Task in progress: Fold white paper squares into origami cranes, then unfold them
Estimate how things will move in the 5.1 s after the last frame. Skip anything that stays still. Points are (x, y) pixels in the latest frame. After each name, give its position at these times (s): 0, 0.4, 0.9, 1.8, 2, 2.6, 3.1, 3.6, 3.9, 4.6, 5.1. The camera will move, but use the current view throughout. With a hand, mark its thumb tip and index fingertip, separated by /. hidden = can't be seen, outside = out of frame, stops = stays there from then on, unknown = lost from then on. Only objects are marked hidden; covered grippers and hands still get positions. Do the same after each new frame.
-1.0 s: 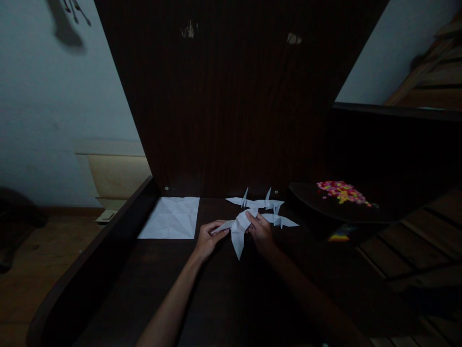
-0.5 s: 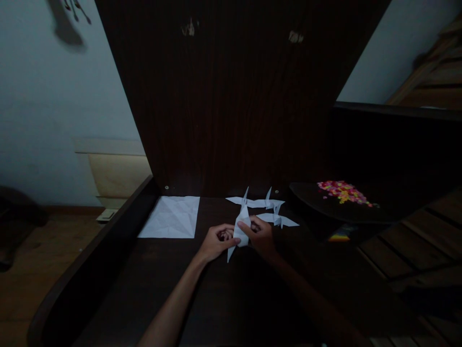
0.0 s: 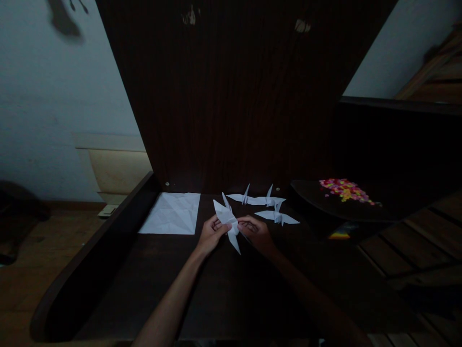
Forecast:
white origami crane paper: (230, 223) (231, 222) (231, 221) (239, 226) (240, 231) (239, 229) (238, 227) (237, 228) (236, 227) (239, 225) (232, 226)
left hand: (232, 226)/(230, 219) (233, 227)/(227, 225) (232, 228)/(227, 225) (229, 232)/(239, 226) (229, 234)/(241, 228) (236, 240)/(243, 227) (229, 224)/(232, 225) (237, 234)/(230, 222) (232, 230)/(231, 222) (222, 221)/(223, 221) (217, 220)/(218, 219)
right hand: (238, 227)/(235, 223) (235, 232)/(233, 228) (237, 232)/(241, 231) (242, 229)/(241, 227) (241, 231)/(243, 222) (244, 229)/(241, 224) (246, 225)/(247, 224) (241, 230)/(243, 229) (243, 228)/(243, 230) (253, 220)/(253, 222) (252, 226)/(250, 228)

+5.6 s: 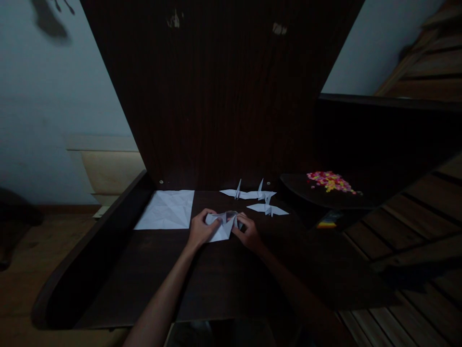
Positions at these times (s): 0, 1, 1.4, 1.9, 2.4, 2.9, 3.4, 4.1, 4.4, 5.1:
white origami crane paper: (224, 225) (222, 227) (181, 207) (174, 207) (171, 208) (167, 209) stops
white origami crane paper: (268, 209) (268, 209) (268, 209) (268, 209) (268, 209) (264, 208) (264, 218) (247, 251) (245, 262) (230, 236)
left hand: (219, 219)/(217, 216) (211, 214)/(210, 215) (179, 194)/(174, 196) (176, 223)/(185, 208) (162, 225)/(178, 210) (183, 207)/(178, 196) (187, 211)/(180, 198) (200, 236)/(198, 224) (198, 238)/(194, 227) (223, 239)/(222, 224)
right hand: (232, 227)/(229, 223) (249, 243)/(243, 246) (251, 243)/(243, 244) (255, 226)/(248, 224) (271, 214)/(271, 206) (271, 213)/(270, 214) (271, 220)/(272, 225) (260, 257)/(257, 256) (257, 271)/(255, 271) (242, 241)/(243, 244)

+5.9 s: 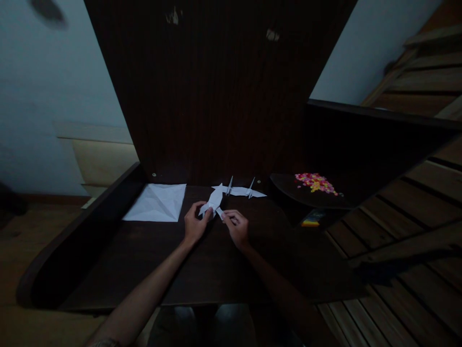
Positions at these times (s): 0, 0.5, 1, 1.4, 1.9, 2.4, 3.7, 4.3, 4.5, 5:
white origami crane paper: (214, 204) (214, 208) (220, 210) (221, 212) (224, 212) (213, 204) (227, 211) (220, 220) stops
left hand: (210, 209)/(206, 205) (205, 205)/(203, 203) (213, 217)/(212, 202) (217, 217)/(214, 204) (214, 211)/(213, 203) (208, 211)/(206, 201) (214, 217)/(209, 212) (218, 221)/(218, 216) (214, 217)/(217, 213) (211, 212)/(212, 211)
right hand: (223, 216)/(224, 219) (232, 210)/(232, 215) (225, 215)/(227, 205) (227, 213)/(225, 217) (231, 211)/(229, 213) (231, 210)/(229, 209) (235, 211)/(235, 210) (227, 217)/(230, 209) (228, 215)/(231, 208) (230, 214)/(236, 206)

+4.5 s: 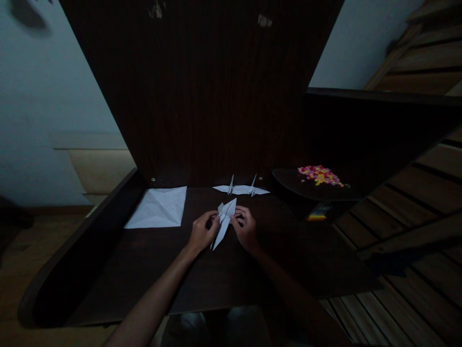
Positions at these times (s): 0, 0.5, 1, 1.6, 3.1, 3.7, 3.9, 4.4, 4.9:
white origami crane paper: (224, 220) (222, 221) (224, 218) (224, 218) (220, 206) (224, 207) (227, 208) (225, 214) (224, 215)
left hand: (218, 219)/(219, 214) (213, 214)/(215, 213) (221, 220)/(219, 214) (214, 215)/(216, 214) (208, 211)/(209, 212) (205, 209)/(204, 209) (201, 204)/(204, 208) (218, 219)/(216, 217) (214, 217)/(215, 212)
right hand: (232, 216)/(234, 208) (233, 215)/(239, 206) (235, 214)/(240, 206) (237, 212)/(239, 209) (236, 215)/(232, 206) (241, 208)/(239, 212) (239, 209)/(238, 211) (233, 216)/(231, 217) (231, 219)/(229, 221)

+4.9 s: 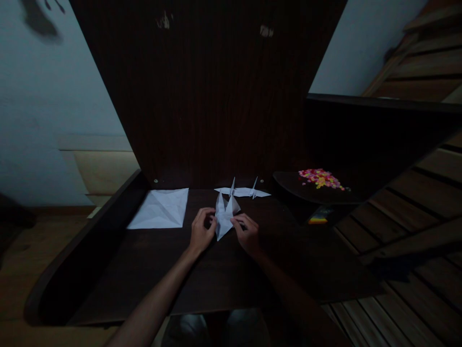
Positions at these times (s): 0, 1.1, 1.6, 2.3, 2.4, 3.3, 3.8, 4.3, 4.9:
white origami crane paper: (225, 217) (224, 218) (223, 219) (223, 211) (222, 213) (224, 219) (193, 214) (161, 206) (162, 208)
left hand: (215, 219)/(216, 213) (216, 217)/(215, 220) (216, 218)/(215, 221) (210, 211)/(207, 216) (209, 211)/(205, 215) (210, 215)/(207, 210) (177, 213)/(178, 214) (166, 225)/(175, 206) (180, 205)/(172, 192)
right hand: (233, 220)/(230, 222) (231, 223)/(227, 224) (230, 223)/(226, 225) (239, 213)/(239, 214) (240, 212)/(242, 213) (244, 215)/(248, 211) (249, 223)/(245, 223) (246, 228)/(242, 227) (244, 230)/(241, 230)

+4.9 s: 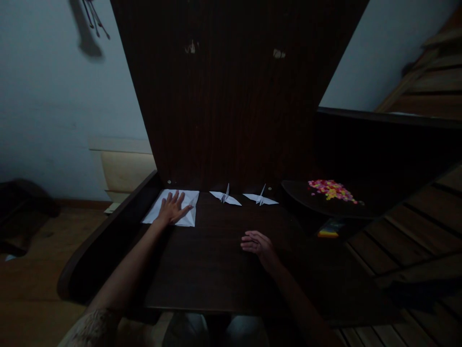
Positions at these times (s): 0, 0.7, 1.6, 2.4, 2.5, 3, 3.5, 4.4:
white origami crane paper: (225, 198) (225, 198) (222, 196) (221, 202) (222, 204) (233, 208) (238, 220) (242, 221)
left hand: (190, 206)/(183, 193) (189, 209)/(183, 197) (189, 210)/(183, 197) (189, 210)/(184, 196) (189, 210)/(184, 196) (193, 199)/(186, 193) (194, 196)/(188, 188) (239, 229)/(244, 222)
right hand: (250, 234)/(247, 234) (243, 229)/(241, 232) (223, 199)/(222, 196) (228, 198)/(227, 197) (229, 199)/(228, 198) (241, 203)/(238, 201) (245, 213)/(241, 210) (243, 210)/(243, 210)

